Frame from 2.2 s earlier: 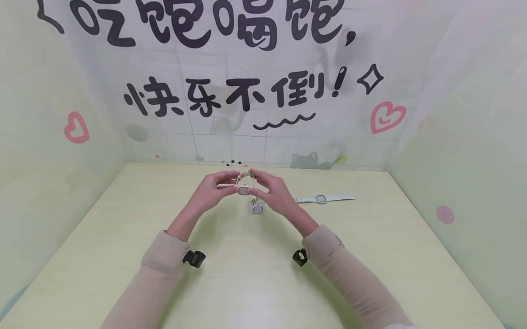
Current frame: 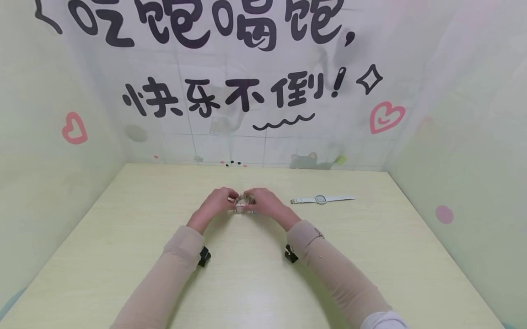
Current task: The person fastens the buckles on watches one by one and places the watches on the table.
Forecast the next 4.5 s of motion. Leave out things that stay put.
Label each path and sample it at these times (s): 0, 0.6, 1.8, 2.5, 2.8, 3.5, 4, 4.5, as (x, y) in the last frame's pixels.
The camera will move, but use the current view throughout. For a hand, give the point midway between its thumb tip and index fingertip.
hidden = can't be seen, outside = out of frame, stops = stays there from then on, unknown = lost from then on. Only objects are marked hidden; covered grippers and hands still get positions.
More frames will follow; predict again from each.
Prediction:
white strap watch: (320, 199) (320, 199) (320, 199) (323, 200) (323, 201) (324, 205) (320, 212) (312, 211)
left hand: (231, 202) (231, 199) (267, 199) (289, 203) (292, 203) (295, 213) stops
right hand: (236, 202) (245, 197) (295, 195) (312, 196) (317, 197) (323, 207) (320, 211) (314, 201)

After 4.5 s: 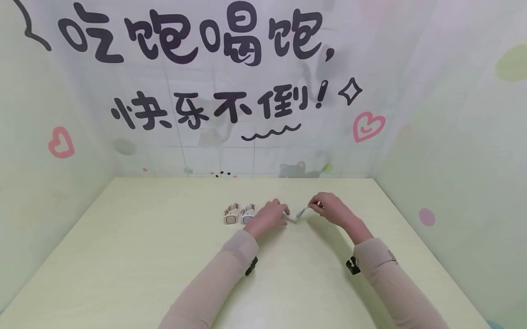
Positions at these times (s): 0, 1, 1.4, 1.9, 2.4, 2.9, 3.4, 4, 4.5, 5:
white strap watch: (298, 216) (287, 194) (280, 190) (273, 190) (264, 194) (261, 195) (263, 196) (262, 194) (259, 195) (254, 193)
left hand: (281, 219) (265, 191) (256, 186) (250, 178) (239, 176) (236, 174) (245, 175) (252, 177) (250, 182) (250, 182)
right hand: (302, 207) (304, 194) (298, 186) (290, 175) (280, 176) (277, 180) (269, 182) (258, 186) (254, 187) (251, 182)

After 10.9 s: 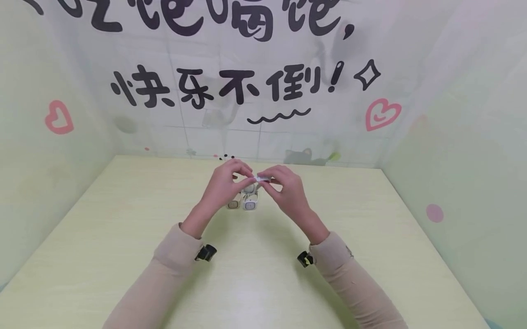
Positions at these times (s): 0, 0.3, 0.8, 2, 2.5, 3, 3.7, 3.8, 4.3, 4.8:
white strap watch: (254, 184) (257, 185) (257, 187) (257, 188) (256, 190) (257, 188) (254, 188) (254, 188) (263, 184) (274, 199)
right hand: (251, 180) (248, 182) (255, 182) (257, 180) (255, 182) (257, 179) (255, 180) (254, 179) (264, 173) (271, 188)

